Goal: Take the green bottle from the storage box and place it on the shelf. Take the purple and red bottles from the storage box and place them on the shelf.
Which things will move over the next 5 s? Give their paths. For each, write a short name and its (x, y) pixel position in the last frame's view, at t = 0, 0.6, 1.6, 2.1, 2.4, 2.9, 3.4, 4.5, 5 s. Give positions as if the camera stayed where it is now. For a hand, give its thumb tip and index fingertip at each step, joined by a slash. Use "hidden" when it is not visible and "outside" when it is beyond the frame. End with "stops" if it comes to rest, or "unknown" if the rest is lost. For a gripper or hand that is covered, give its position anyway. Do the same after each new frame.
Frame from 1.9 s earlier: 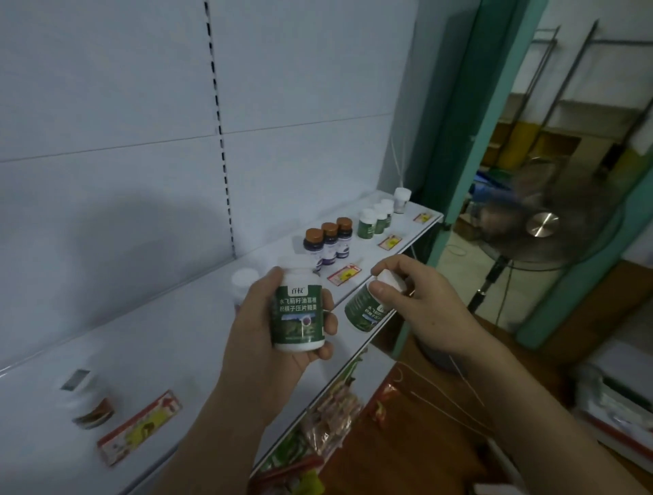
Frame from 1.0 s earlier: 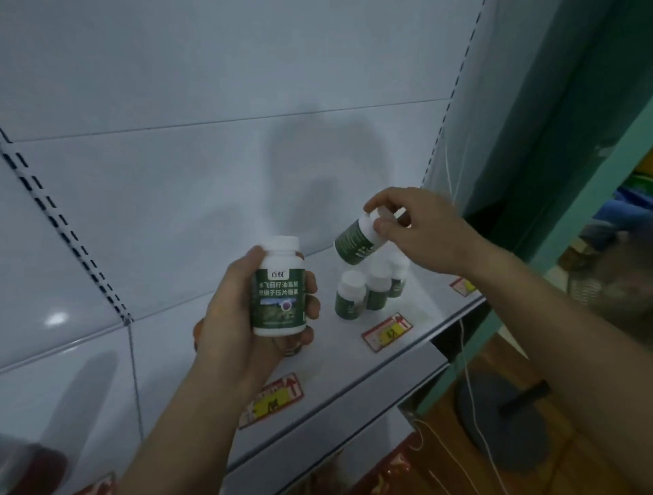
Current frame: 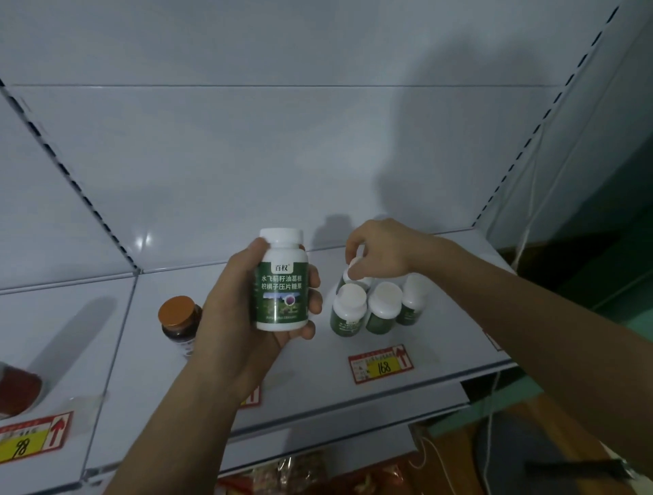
white bottle with green label: (282, 280) (358, 257) (387, 266) stops
left hand: (272, 243)/(318, 259) (332, 217)/(356, 225) (327, 300)/(315, 278) (327, 304)/(317, 279) (212, 335)/(202, 286) unknown
right hand: (347, 272)/(347, 263) (369, 210)/(349, 209) (386, 267)/(377, 259) (374, 228)/(363, 217) (260, 225)/(224, 187) outside unknown

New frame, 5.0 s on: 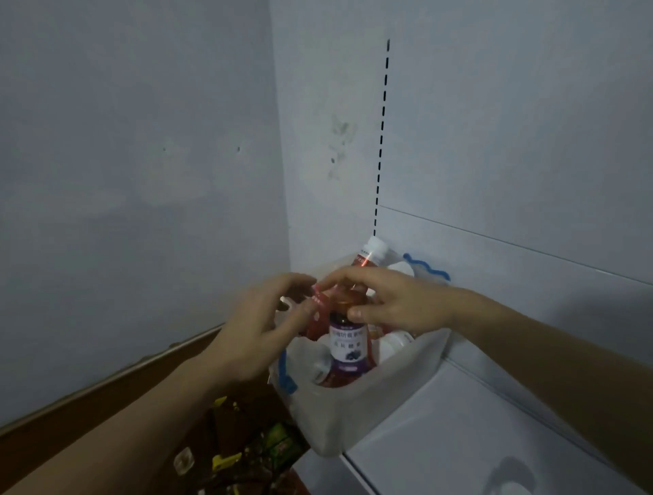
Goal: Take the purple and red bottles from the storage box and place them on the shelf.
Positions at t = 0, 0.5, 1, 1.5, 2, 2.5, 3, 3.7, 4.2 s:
purple bottle with orange cap: (348, 335) (335, 289) (337, 292) (374, 306) outside hidden hidden hidden hidden
white bottle with red label: (400, 272) (393, 277) (400, 266) (502, 288) outside hidden hidden hidden hidden
left hand: (314, 300)/(318, 283) (354, 309)/(339, 281) (355, 310)/(341, 280) (392, 284)/(391, 282) outside unknown
right hand: (346, 310)/(320, 286) (388, 275)/(387, 253) (396, 250)/(398, 235) (513, 226)/(486, 241) outside unknown

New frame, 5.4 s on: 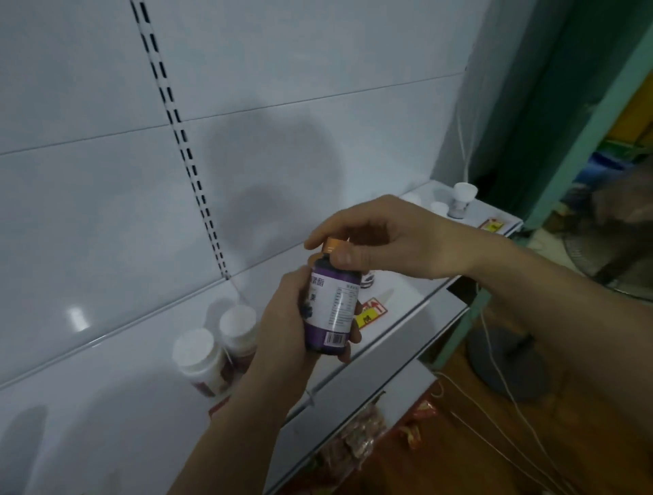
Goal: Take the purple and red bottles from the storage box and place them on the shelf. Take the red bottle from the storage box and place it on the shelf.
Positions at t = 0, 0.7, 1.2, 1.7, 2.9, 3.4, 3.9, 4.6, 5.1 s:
purple bottle with orange cap: (332, 299) (328, 208) (301, 243) (300, 251) hidden hidden hidden hidden hidden
left hand: (317, 268)/(353, 284) (310, 217)/(311, 208) (294, 275)/(278, 264) (295, 284)/(292, 266) unknown
right hand: (331, 249)/(312, 241) (330, 177)/(315, 174) (306, 235)/(288, 237) (309, 255)/(289, 257) unknown

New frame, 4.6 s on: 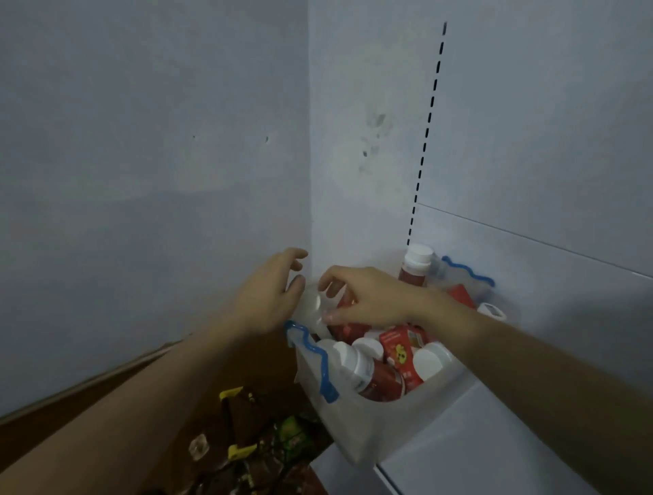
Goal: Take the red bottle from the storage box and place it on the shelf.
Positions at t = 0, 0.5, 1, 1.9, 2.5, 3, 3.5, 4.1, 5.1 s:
white bottle with red label: (319, 308) (346, 277) (355, 264) (467, 295) hidden hidden hidden hidden hidden
white bottle with red label: (415, 266) (415, 266) (414, 265) (603, 333) hidden hidden hidden hidden hidden
left hand: (306, 272)/(308, 246) (335, 249)/(324, 224) (371, 287)/(356, 258) (427, 263)/(466, 287) unknown
right hand: (323, 317)/(317, 287) (353, 260)/(352, 251) (407, 238)/(423, 229) outside/(615, 280) unknown

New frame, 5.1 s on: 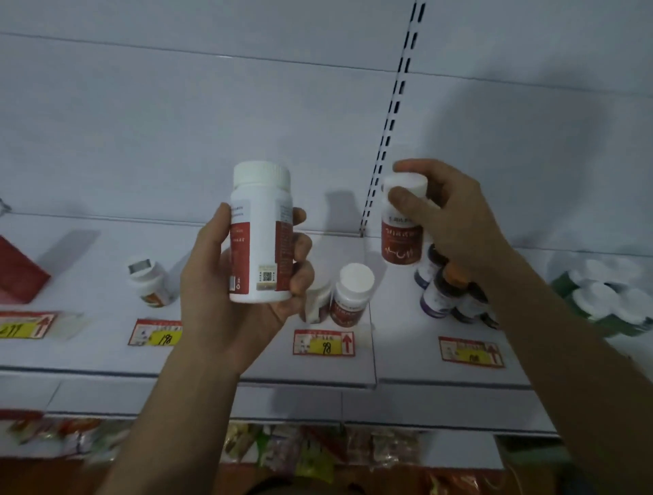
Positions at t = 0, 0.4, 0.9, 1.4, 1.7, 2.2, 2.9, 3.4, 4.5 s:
white bottle with red label: (260, 233) (186, 247) (194, 252) (213, 248) (252, 237) (342, 185) (362, 199) (355, 239) (351, 252)
white bottle with red label: (403, 218) (325, 229) (311, 246) (311, 253) (316, 250) stops
left hand: (242, 208)/(311, 221) (160, 225)/(234, 226) (170, 233)/(236, 234) (191, 229)/(253, 233) (232, 225)/(274, 228) (350, 213)/(329, 165) (294, 248)/(279, 212) (286, 292)/(283, 271) (287, 286)/(280, 260)
right hand: (394, 195)/(395, 172) (320, 223)/(305, 203) (329, 243)/(298, 238) (321, 255)/(290, 245) (332, 211)/(295, 200) (363, 145)/(333, 131) (371, 195)/(344, 169) (365, 243)/(342, 219) (367, 253)/(340, 218)

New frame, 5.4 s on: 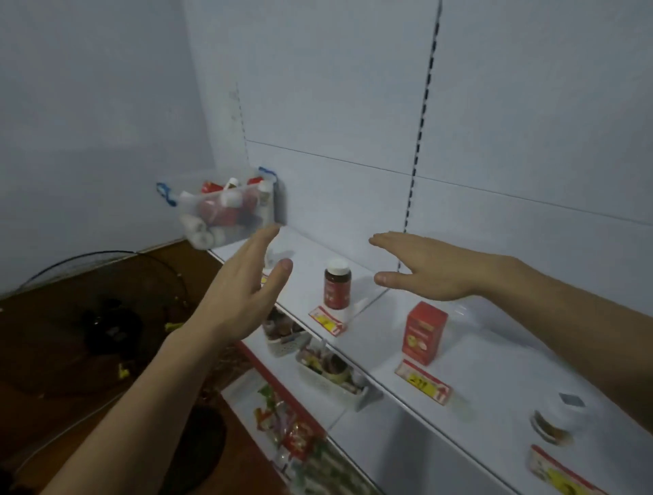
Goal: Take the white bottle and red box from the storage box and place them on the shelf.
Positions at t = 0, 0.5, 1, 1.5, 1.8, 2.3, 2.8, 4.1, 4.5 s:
white bottle with orange and green label: (231, 186) (231, 186) (231, 186) (229, 189) (214, 173) (178, 160) (176, 162) (210, 183) (277, 230)
small red box: (211, 189) (211, 189) (211, 189) (211, 189) (211, 189) (210, 193) hidden (309, 215) (391, 285)
left hand: (290, 257)/(280, 223) (174, 214)/(168, 194) (169, 175)/(165, 162) (190, 184)/(197, 178) (205, 178)/(204, 161) (190, 162)/(185, 159) (187, 162)/(183, 158) (196, 162)/(227, 176) (257, 199)/(299, 223)
right hand: (376, 273)/(372, 234) (240, 210)/(236, 185) (208, 180)/(210, 176) (223, 185)/(229, 184) (207, 168)/(213, 169) (202, 178)/(214, 178) (193, 195)/(202, 189) (300, 215)/(314, 196) (375, 287)/(404, 262)

